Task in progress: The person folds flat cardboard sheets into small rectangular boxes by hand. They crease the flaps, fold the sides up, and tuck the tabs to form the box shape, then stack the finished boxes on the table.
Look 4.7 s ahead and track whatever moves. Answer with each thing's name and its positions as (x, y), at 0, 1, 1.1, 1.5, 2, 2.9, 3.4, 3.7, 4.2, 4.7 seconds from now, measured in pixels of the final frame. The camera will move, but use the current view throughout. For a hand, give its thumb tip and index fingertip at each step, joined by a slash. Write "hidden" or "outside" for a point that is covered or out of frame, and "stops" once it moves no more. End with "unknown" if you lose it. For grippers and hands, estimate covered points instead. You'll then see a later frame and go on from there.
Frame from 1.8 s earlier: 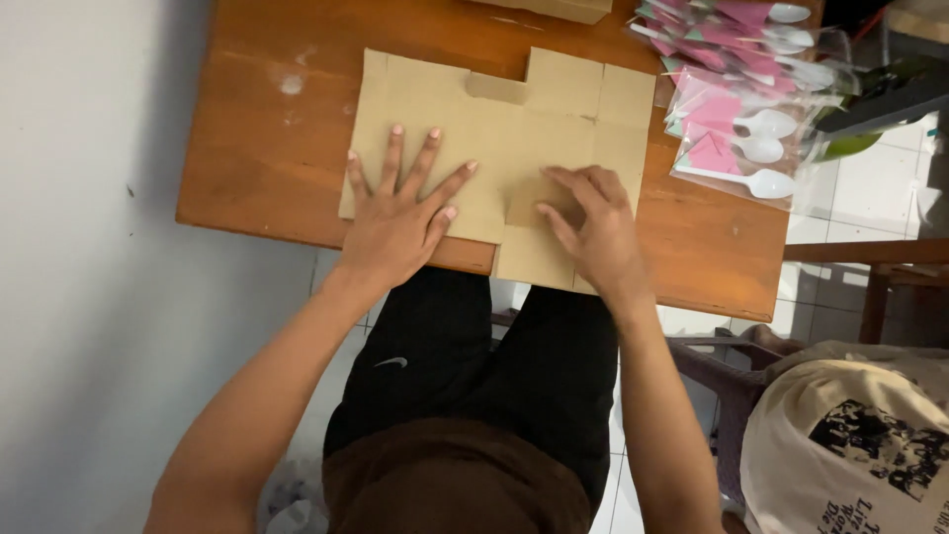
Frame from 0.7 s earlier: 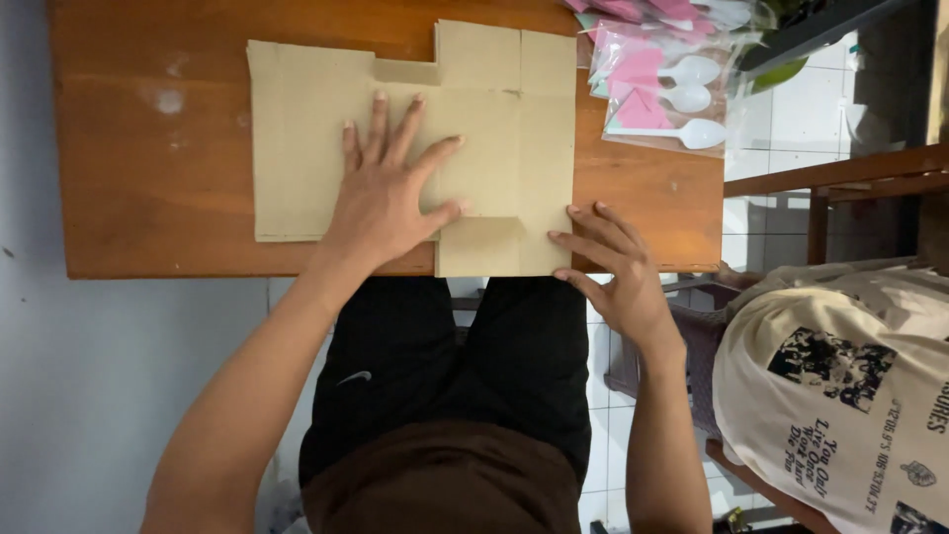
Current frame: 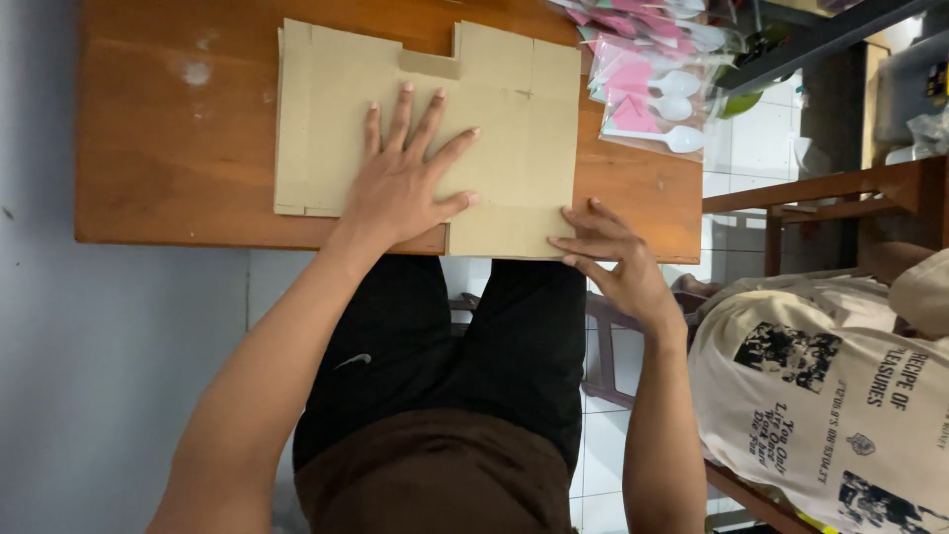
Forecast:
left hand: (475, 199)/(474, 131) (475, 195)/(474, 129) (473, 194)/(475, 125) (472, 195)/(476, 133) (474, 196)/(475, 132) (462, 175)/(460, 114) (463, 148)/(461, 102) (463, 149)/(467, 98) (462, 151)/(469, 109) (467, 147)/(476, 102)
right hand: (568, 259)/(554, 236) (592, 195)/(577, 152) (596, 203)/(571, 173) (592, 208)/(586, 166) (574, 196)/(571, 174) (482, 141)/(487, 104) (469, 120)/(487, 70) (467, 241)/(476, 188) (465, 328)/(467, 288) (450, 205)/(439, 182)

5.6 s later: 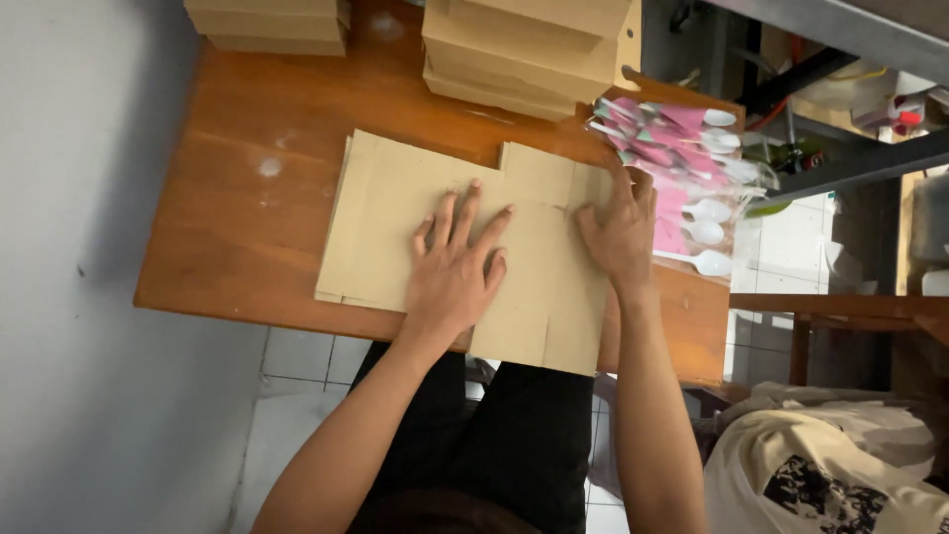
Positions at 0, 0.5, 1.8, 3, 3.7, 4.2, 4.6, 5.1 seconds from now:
left hand: (499, 254)/(510, 212) (499, 251)/(509, 213) (499, 252)/(498, 204) (479, 244)/(482, 205) (482, 242)/(480, 202) (493, 217)/(487, 169) (494, 245)/(508, 210) (456, 245)/(448, 212)
right hand: (591, 213)/(610, 155) (602, 197)/(618, 182) (557, 213)/(561, 199) (487, 236)/(495, 199) (518, 241)/(515, 206) (519, 227)/(523, 190) stops

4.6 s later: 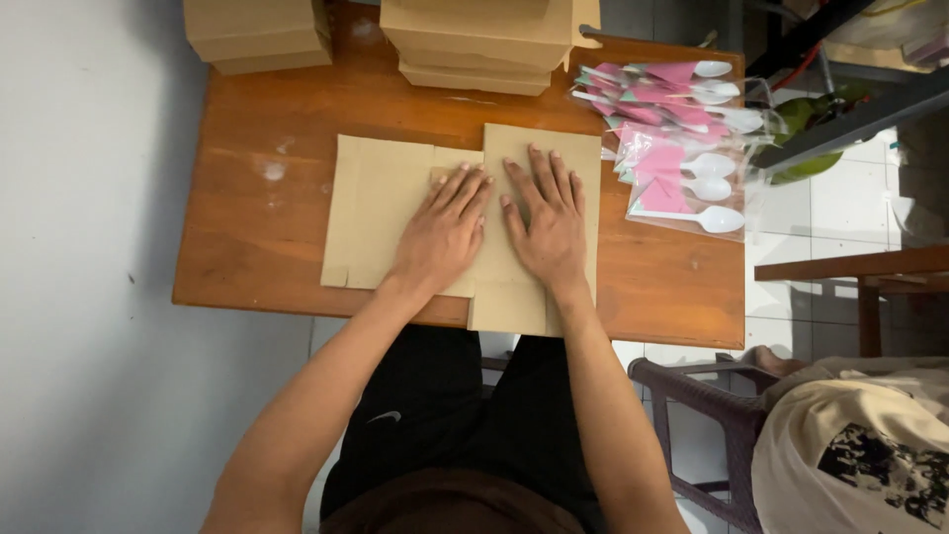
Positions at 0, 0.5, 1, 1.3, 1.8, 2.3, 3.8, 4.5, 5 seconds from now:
left hand: (481, 220)/(492, 186) (443, 223)/(433, 193) (425, 178)/(419, 130) (415, 201)/(418, 173) (372, 201)/(374, 163) (379, 182)/(358, 128) (358, 216)/(361, 174) (347, 221)/(334, 185) (367, 187)/(350, 144)
right hand: (504, 199)/(504, 163) (504, 201)/(506, 164) (505, 199)/(509, 162) (506, 200)/(508, 163) (509, 201)/(510, 165) (509, 199)/(510, 168) (511, 198)/(513, 166) (509, 200)/(511, 168) (513, 205)/(476, 166)

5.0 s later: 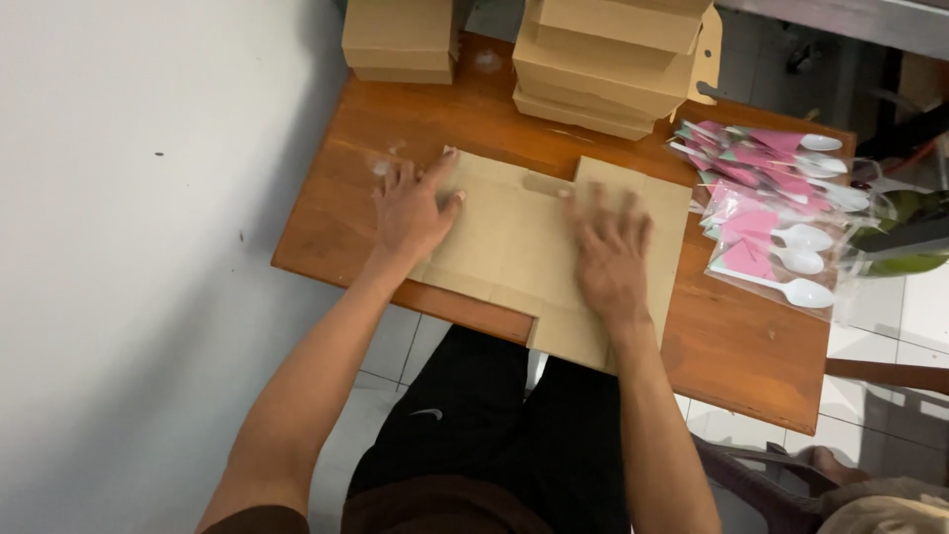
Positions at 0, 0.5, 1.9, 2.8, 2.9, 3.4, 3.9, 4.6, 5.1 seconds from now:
left hand: (458, 195)/(451, 155) (426, 248)/(416, 215) (465, 201)/(459, 171) (474, 289)/(461, 236) (472, 311)/(457, 256) (434, 275)/(449, 246) (404, 269)/(414, 271) (428, 251)/(441, 235) (407, 230)/(431, 223)
right hand: (590, 237)/(562, 195) (542, 226)/(539, 188) (542, 223)/(539, 190) (540, 222)/(537, 188) (540, 222)/(539, 188) (539, 225)/(538, 189) (539, 223)/(538, 188) (537, 222)/(537, 189) (541, 230)/(541, 194)

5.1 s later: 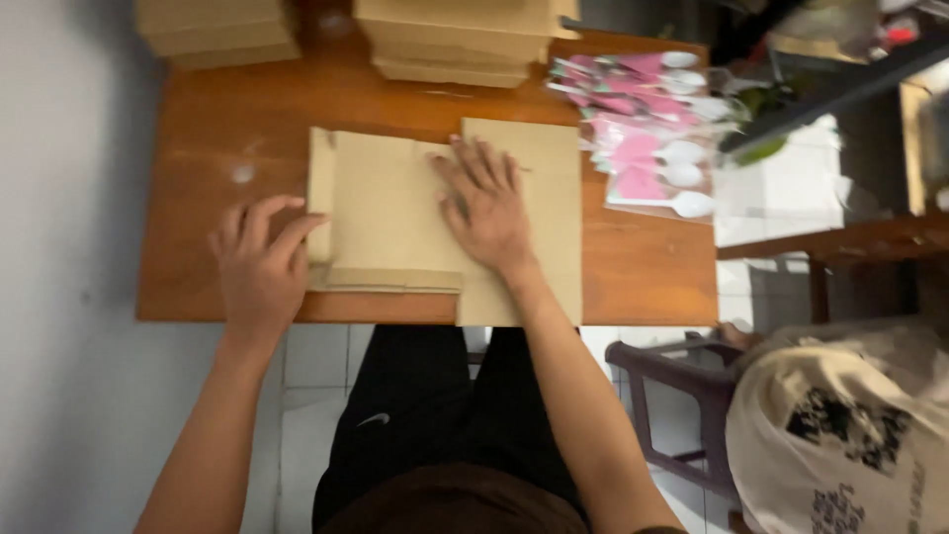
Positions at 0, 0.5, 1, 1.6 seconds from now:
left hand: (294, 236)/(320, 221) (383, 308)/(381, 256) (366, 269)/(371, 249) (374, 286)/(378, 258)

